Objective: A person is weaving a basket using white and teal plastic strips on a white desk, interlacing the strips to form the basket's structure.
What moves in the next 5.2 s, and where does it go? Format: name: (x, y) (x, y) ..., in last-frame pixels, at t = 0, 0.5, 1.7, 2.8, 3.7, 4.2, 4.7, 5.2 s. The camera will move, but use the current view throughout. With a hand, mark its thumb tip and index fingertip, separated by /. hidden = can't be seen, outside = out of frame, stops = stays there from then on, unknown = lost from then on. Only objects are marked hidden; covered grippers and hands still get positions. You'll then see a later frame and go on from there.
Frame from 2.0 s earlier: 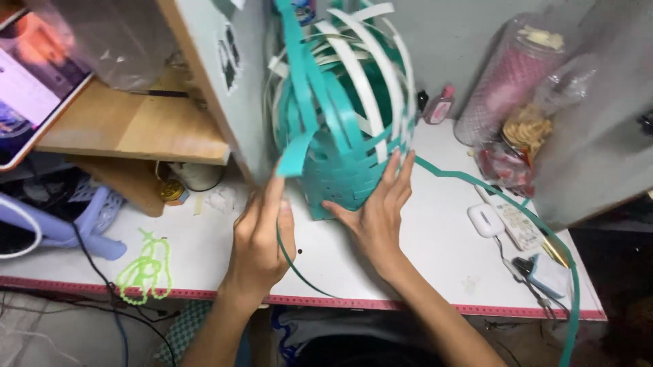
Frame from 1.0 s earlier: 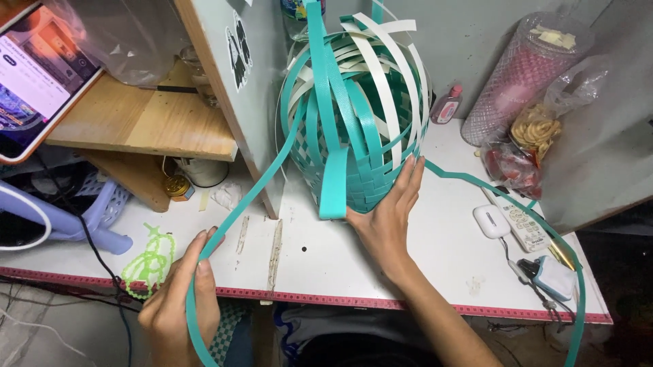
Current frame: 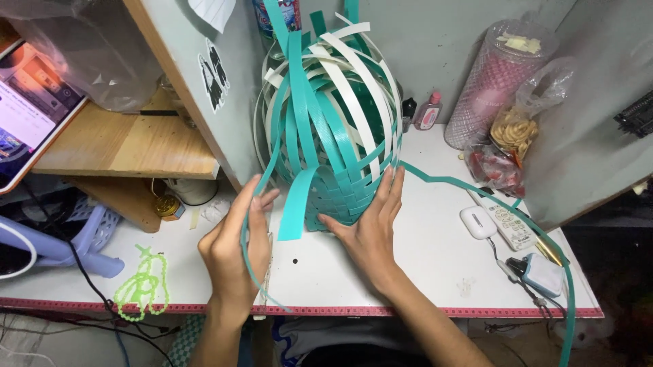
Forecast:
teal and white woven basket: (331, 135) (334, 133) (383, 130) (393, 133) (387, 128) (385, 124) (390, 124) (393, 129)
left hand: (257, 204)/(257, 179) (265, 166)/(273, 149) (291, 167)/(281, 129) (351, 185)/(316, 143) (373, 182)/(382, 172) (384, 168)/(383, 163) (390, 174)/(381, 170) (372, 165)/(366, 165)
right hand: (321, 216)/(390, 168) (322, 218)/(395, 162) (389, 204)/(447, 165) (452, 192)/(448, 183) (401, 170)/(400, 175) (401, 162)/(402, 169) (412, 168)/(417, 161) (454, 155)/(459, 163)

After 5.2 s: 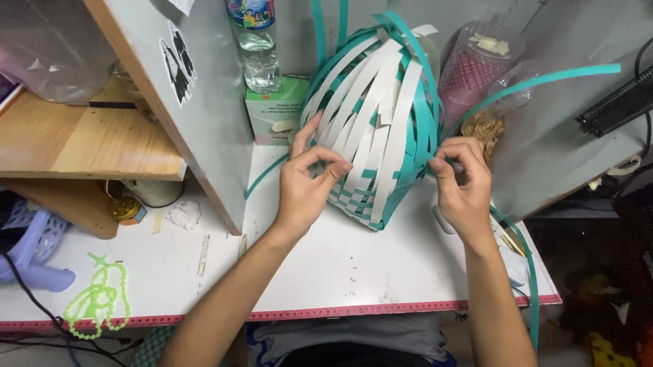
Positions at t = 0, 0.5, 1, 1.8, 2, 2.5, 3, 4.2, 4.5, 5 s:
left hand: (352, 164)/(346, 165) (348, 164)/(342, 169) (338, 164)/(335, 167) (333, 161)/(330, 169) (336, 164)/(333, 171) (335, 165)/(330, 172) (332, 160)/(329, 169) (338, 158)/(331, 170) (343, 164)/(335, 174) (344, 166)/(335, 177)
right hand: (434, 154)/(437, 162) (432, 159)/(431, 164) (428, 164)/(419, 154) (427, 171)/(417, 170) (431, 172)/(420, 170) (429, 167)/(418, 166) (463, 176)/(469, 164) (463, 182)/(464, 175) (462, 174)/(462, 168) (434, 179)/(425, 179)

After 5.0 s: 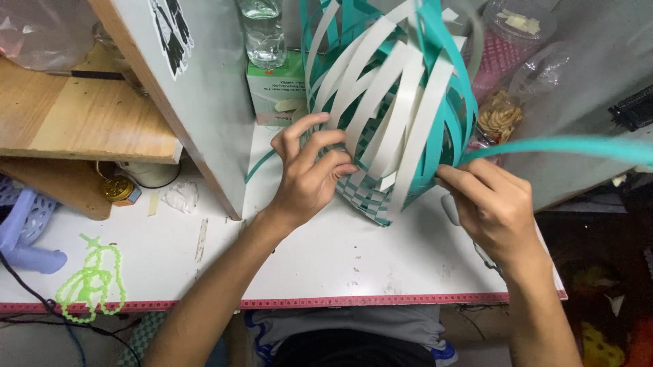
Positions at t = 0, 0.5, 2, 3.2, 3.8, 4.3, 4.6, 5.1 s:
teal and white woven basket: (390, 115) (392, 113) (386, 115) (389, 111) (395, 110) stops
left hand: (354, 154)/(344, 166) (353, 152)/(347, 166) (356, 157)/(345, 162) (360, 158)/(358, 170) (356, 159)/(360, 169) (358, 159)/(362, 175) (369, 164)/(376, 175) (363, 164)/(372, 176)
right hand: (452, 171)/(442, 171) (455, 163)/(449, 165) (446, 161)/(441, 161) (383, 184)/(384, 175) (402, 166)/(387, 157) (398, 158)/(394, 159) (405, 154)/(400, 172) (401, 152)/(383, 158)

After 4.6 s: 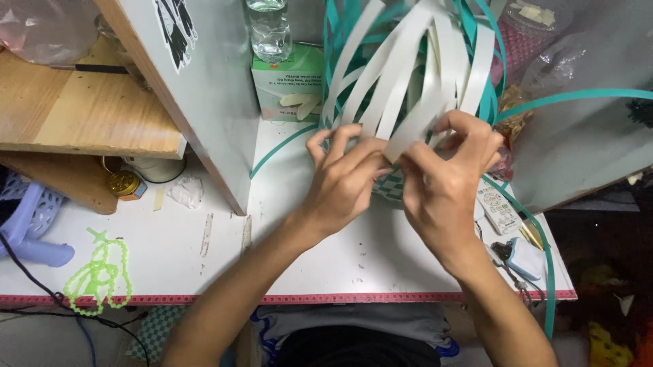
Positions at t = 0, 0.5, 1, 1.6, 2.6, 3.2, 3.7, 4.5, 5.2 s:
left hand: (376, 159)/(383, 171) (370, 159)/(380, 172) (370, 159)/(378, 171) (365, 154)/(374, 170) (371, 160)/(379, 176) (373, 161)/(382, 176) (383, 161)/(386, 175) (393, 163)/(389, 170) (396, 167)/(392, 174)
right hand: (414, 149)/(409, 167) (409, 146)/(390, 153) (400, 147)/(400, 156) (431, 151)/(436, 143) (422, 167)/(422, 169) (410, 168)/(415, 173) (418, 162)/(414, 165) (433, 155)/(432, 152) (423, 164)/(427, 167)

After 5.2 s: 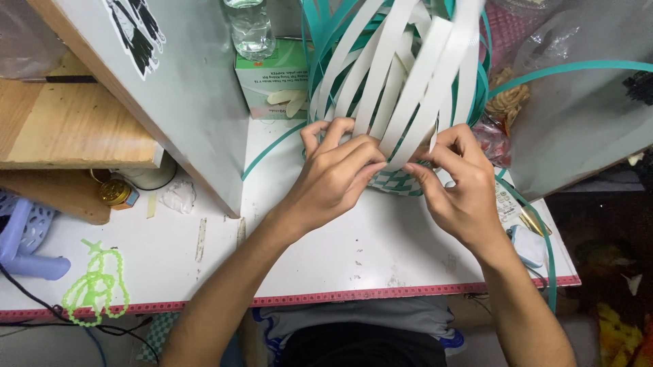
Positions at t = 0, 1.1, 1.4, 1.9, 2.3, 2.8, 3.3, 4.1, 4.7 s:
left hand: (382, 163)/(378, 170) (381, 165)/(381, 170) (381, 163)/(382, 170) (383, 163)/(381, 171) (385, 161)/(385, 169) (386, 163)/(386, 170) (385, 161)/(389, 169) (384, 158)/(389, 166) (387, 159)/(393, 165)
right hand: (411, 158)/(415, 161) (408, 165)/(407, 166) (402, 169)/(397, 168) (423, 164)/(414, 166) (420, 170)/(411, 168) (414, 166)/(409, 170) (419, 163)/(412, 182) (449, 156)/(444, 151) (436, 155)/(429, 145)

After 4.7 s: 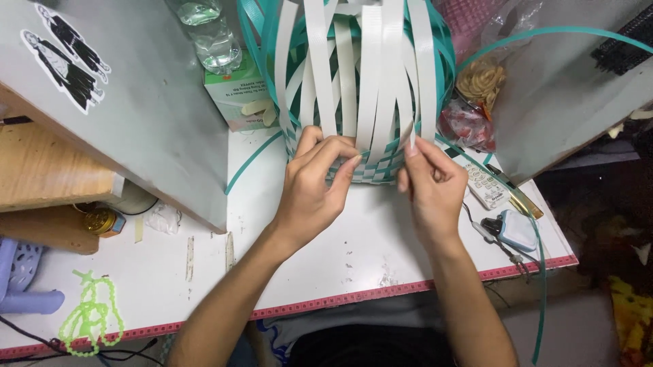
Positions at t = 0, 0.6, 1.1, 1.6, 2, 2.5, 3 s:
teal and white woven basket: (361, 87) (362, 84) (362, 85) (359, 85) (356, 85) (348, 84) (346, 85)
left hand: (356, 156)/(361, 161) (352, 156)/(356, 161) (349, 152)/(356, 155) (346, 151)/(354, 153) (347, 151)/(353, 154) (349, 153)/(356, 156) (343, 152)/(349, 154)
right hand: (408, 146)/(401, 136) (435, 127)/(427, 134) (427, 128)/(434, 118) (431, 128)/(439, 114) (429, 128)/(426, 116) (421, 107)/(412, 110) (421, 110)/(421, 113)

